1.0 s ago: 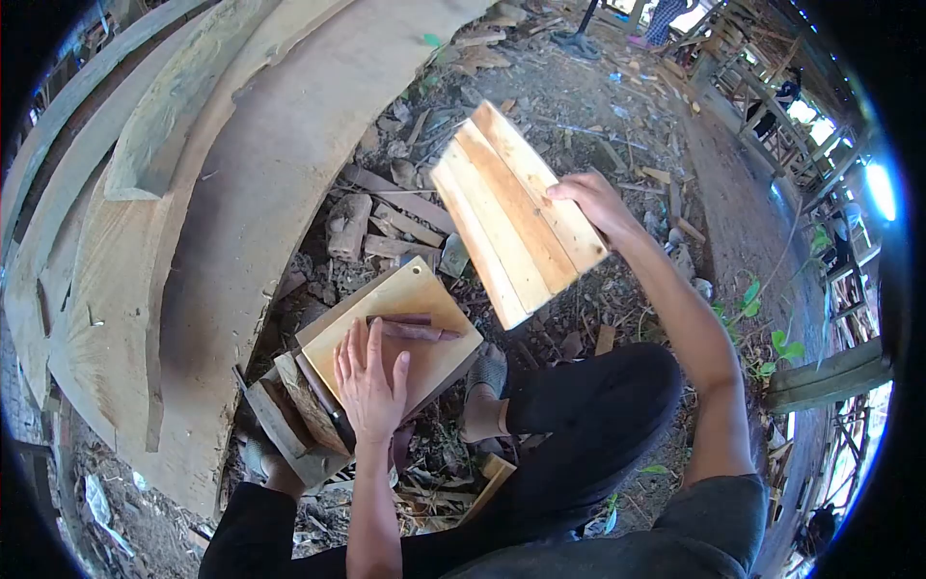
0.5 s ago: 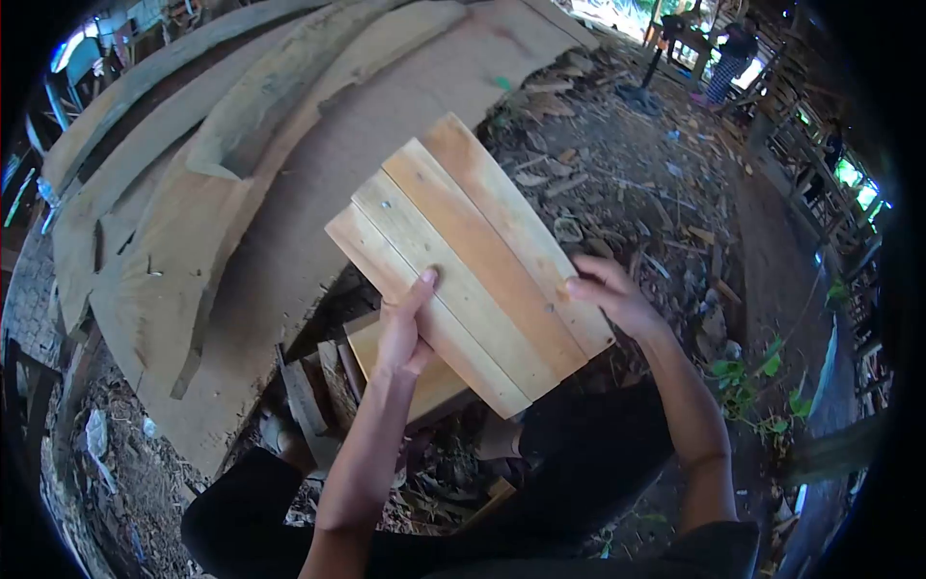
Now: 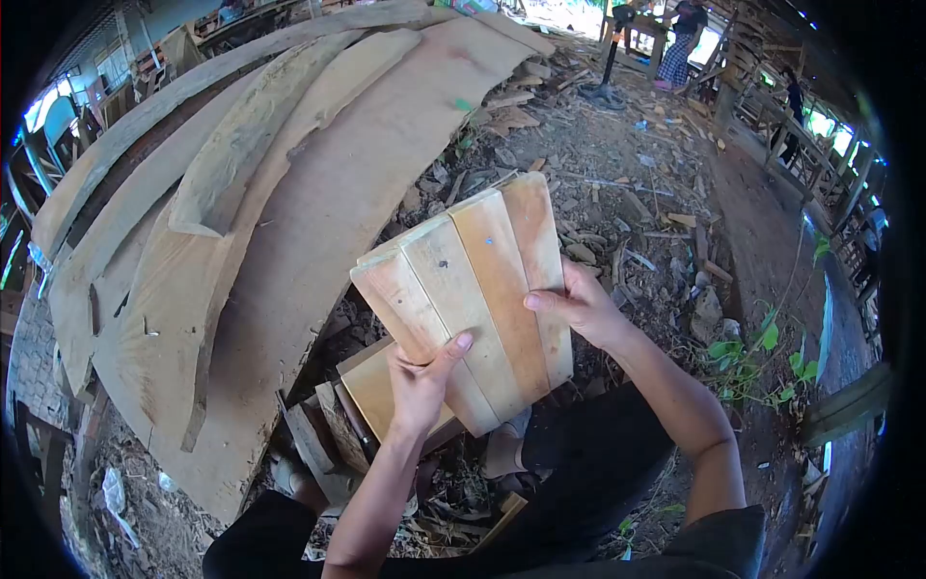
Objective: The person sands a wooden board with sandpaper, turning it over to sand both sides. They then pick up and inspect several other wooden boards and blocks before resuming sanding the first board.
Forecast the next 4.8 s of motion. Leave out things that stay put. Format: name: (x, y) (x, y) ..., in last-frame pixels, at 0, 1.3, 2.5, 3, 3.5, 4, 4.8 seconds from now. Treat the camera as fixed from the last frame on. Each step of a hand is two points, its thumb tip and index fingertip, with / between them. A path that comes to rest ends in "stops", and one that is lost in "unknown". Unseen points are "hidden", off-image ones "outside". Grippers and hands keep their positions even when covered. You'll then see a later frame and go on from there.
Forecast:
small slatted wooden stool: (470, 301) (492, 313) (392, 286) (413, 296) (412, 322) (436, 320) (587, 209)
left hand: (470, 337)/(463, 317) (488, 360)/(498, 339) (338, 336)/(337, 303) (323, 361)/(342, 331) (392, 390)/(376, 348) (471, 382)/(417, 329) (593, 297)/(580, 263)
right hand: (527, 299)/(517, 266) (631, 212)/(563, 223) (522, 249)/(526, 224) (545, 255)/(537, 250) (533, 250)/(526, 243) (503, 331)/(473, 318) (617, 266)/(614, 236)

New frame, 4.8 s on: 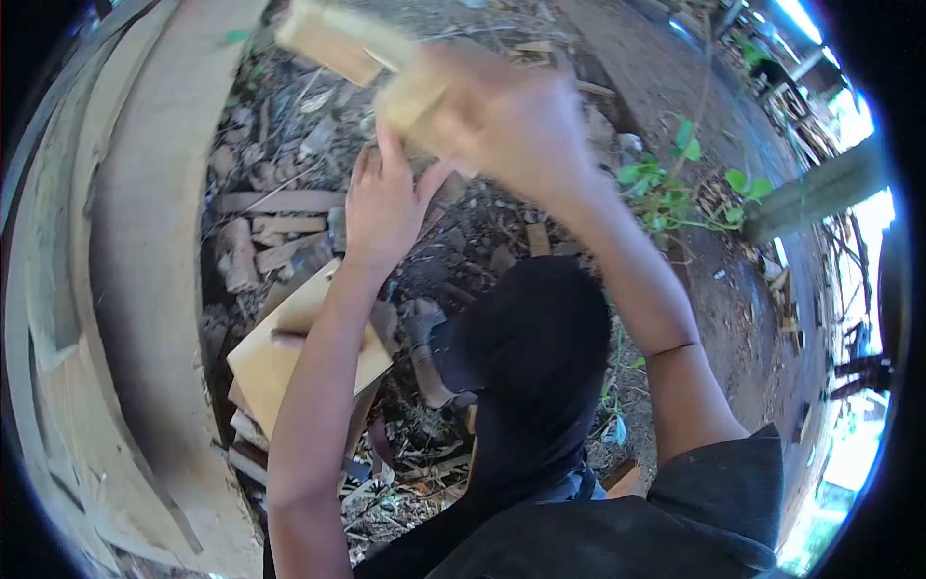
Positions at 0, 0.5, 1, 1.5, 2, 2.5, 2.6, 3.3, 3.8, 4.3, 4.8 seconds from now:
small slatted wooden stool: (388, 72) (483, 189) stops
wooden cutting board with corner hole: (304, 352) (304, 352) (304, 352) (304, 352) (315, 335) (327, 342) (327, 339) (323, 344) (176, 290) (239, 336) (194, 348)
folded reddish-brown sandpaper: (289, 339) (289, 339) (289, 339) (289, 339) (287, 346) (246, 358) (254, 436) (326, 238) (338, 153) (336, 145) (327, 155)
left hand: (437, 181)/(402, 144) (278, 319)/(269, 294) (267, 382)/(240, 363) (277, 405)/(247, 409) (268, 412)/(250, 415) (271, 432)/(277, 428) (269, 438)/(274, 428) (272, 424)/(278, 427) (146, 415)/(138, 402) (225, 407)/(216, 374) (179, 443)/(156, 427)
right hand: (446, 132)/(423, 91) (487, 277)/(483, 254) (453, 246)/(440, 229) (279, 348)/(265, 334) (307, 353)/(291, 329) (274, 358)/(267, 357) (276, 414)/(264, 415) (350, 232)/(349, 229) (354, 162)/(357, 158) (356, 153)/(355, 148) (349, 157)/(346, 155)

